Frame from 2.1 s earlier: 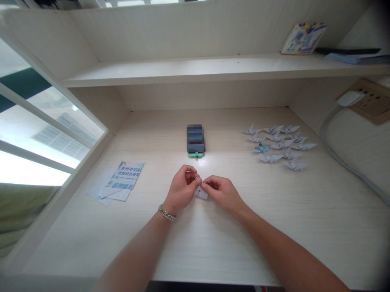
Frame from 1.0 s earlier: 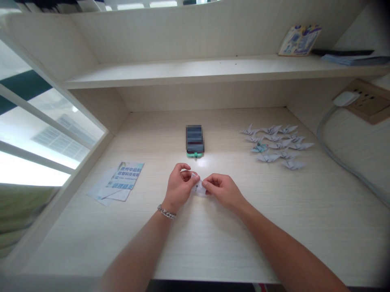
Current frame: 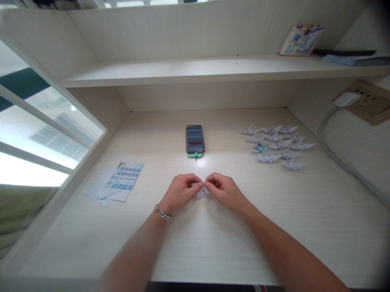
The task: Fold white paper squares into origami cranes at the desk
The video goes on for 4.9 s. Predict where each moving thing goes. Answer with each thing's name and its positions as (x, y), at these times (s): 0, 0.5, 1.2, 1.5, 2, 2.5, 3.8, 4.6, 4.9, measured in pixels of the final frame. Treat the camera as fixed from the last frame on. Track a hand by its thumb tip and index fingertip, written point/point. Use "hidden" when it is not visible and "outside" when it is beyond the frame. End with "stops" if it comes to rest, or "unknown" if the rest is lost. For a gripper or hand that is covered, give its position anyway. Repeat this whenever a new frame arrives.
small folded white paper: (202, 191) (209, 192) (202, 185) (206, 194) (194, 184) (195, 182) (206, 181) (193, 183) (199, 185)
left hand: (203, 185)/(205, 187) (195, 188)/(198, 193) (199, 176)/(199, 177) (205, 182)/(205, 183) (191, 172)/(190, 175) (192, 172)/(191, 174) (197, 177)/(199, 176) (192, 171)/(191, 174) (200, 176)/(199, 176)
right hand: (207, 185)/(205, 187) (214, 182)/(214, 186) (209, 183)/(207, 185) (209, 185)/(208, 189) (210, 183)/(208, 186) (210, 187)/(209, 190) (214, 176)/(212, 180) (211, 182)/(211, 186) (207, 182)/(207, 186)

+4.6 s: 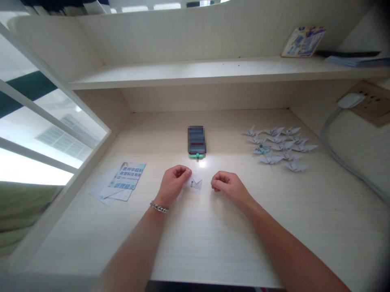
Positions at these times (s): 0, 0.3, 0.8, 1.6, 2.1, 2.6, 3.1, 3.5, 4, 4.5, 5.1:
small folded white paper: (194, 183) (201, 186) (200, 176) (205, 182) (205, 184) (204, 185) (204, 184) (204, 184) (205, 187) stops
left hand: (193, 172)/(192, 174) (201, 176)/(200, 176) (205, 179)/(199, 171) (207, 184)/(205, 180) (206, 182)/(205, 182) (202, 176)/(204, 181) (207, 182)/(206, 181) (206, 183)/(207, 181) stops
right hand: (212, 183)/(212, 187) (208, 183)/(208, 186) (207, 182)/(208, 188) (211, 181)/(212, 180) (210, 182)/(210, 183) (209, 182)/(210, 183) (209, 182)/(209, 183) (210, 182)/(208, 181) (212, 182)/(210, 179) stops

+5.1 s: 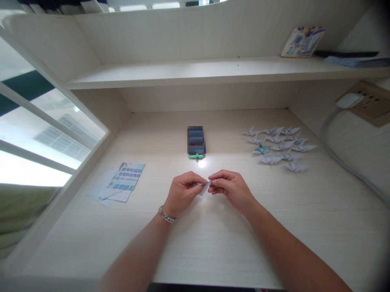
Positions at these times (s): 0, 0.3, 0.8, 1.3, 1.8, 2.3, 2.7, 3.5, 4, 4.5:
left hand: (203, 185)/(207, 184) (204, 185)/(207, 185) (206, 186)/(207, 184) (205, 186)/(207, 185) (200, 177)/(203, 172) (206, 184)/(205, 176) (205, 181)/(204, 174) (205, 181)/(205, 183) (201, 185)/(204, 185) (206, 184)/(205, 188)
right hand: (213, 182)/(210, 179) (212, 180)/(209, 179) (209, 183)/(207, 182) (208, 184)/(206, 183) (210, 180)/(208, 180) (207, 183)/(205, 184) (209, 180)/(206, 181) (206, 183)/(205, 188) stops

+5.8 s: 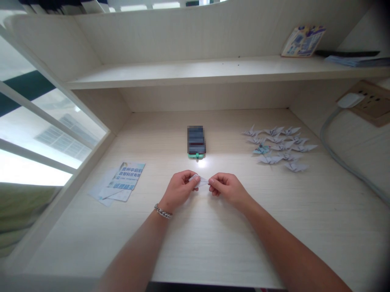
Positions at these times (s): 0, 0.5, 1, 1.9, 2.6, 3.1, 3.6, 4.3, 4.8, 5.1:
small folded white paper: (201, 181) (203, 184) (202, 185) (204, 187) (201, 179) (202, 183) (201, 184) (200, 183) (200, 185) (192, 177)
left hand: (201, 178)/(201, 182) (203, 180)/(203, 184) (204, 182)/(204, 186) (205, 180)/(205, 187) (199, 177)/(199, 178) (204, 181)/(204, 183) (205, 182)/(206, 183) (206, 181)/(205, 182) (206, 184)/(207, 186) (195, 176)/(194, 177)
right hand: (210, 180)/(210, 187) (208, 182)/(208, 188) (206, 184)/(208, 189) (207, 182)/(208, 187) (210, 182)/(209, 179) (210, 181)/(208, 183) (209, 184)/(208, 187) (210, 182)/(207, 185) (211, 186)/(207, 189) (217, 186)/(213, 188)

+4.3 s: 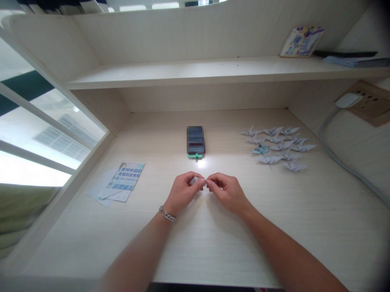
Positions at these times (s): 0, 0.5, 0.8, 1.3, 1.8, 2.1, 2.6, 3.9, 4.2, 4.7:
small folded white paper: (200, 183) (200, 185) (191, 177) (200, 182) (205, 185) (204, 194) (211, 188) (206, 188) (205, 186) (206, 183)
left hand: (205, 182)/(205, 182) (205, 185)/(207, 186) (194, 177)/(194, 177) (200, 180)/(200, 180) (206, 182)/(206, 183) (206, 186)/(208, 190) (200, 189)/(203, 193) (206, 184)/(207, 186) (201, 181)/(202, 183) (204, 181)/(204, 182)
right hand: (209, 182)/(206, 185) (210, 186)/(207, 189) (216, 186)/(212, 188) (213, 184)/(210, 186) (212, 178)/(210, 180) (210, 184)/(208, 188) (218, 176)/(218, 180) (212, 185)/(209, 187) (218, 184)/(215, 187) (214, 176)/(212, 179)

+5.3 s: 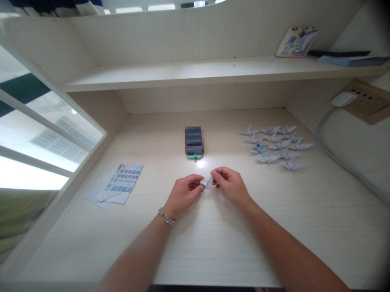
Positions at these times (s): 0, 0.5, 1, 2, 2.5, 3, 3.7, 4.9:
small folded white paper: (207, 181) (205, 178) (204, 177) (206, 180) (206, 181) (206, 182) (204, 184) (201, 188)
left hand: (205, 187)/(208, 181) (202, 180)/(204, 182) (203, 178)/(205, 183) (204, 180)/(206, 183) (205, 181)/(207, 184) (206, 183)/(208, 187) (201, 177)/(202, 177) (206, 187)/(205, 175)
right hand: (214, 173)/(211, 176) (204, 187)/(207, 167) (211, 173)/(208, 177) (211, 176)/(210, 178) (213, 177)/(208, 177) (213, 177)/(210, 179) (213, 179)/(206, 177) (208, 181)/(202, 175)

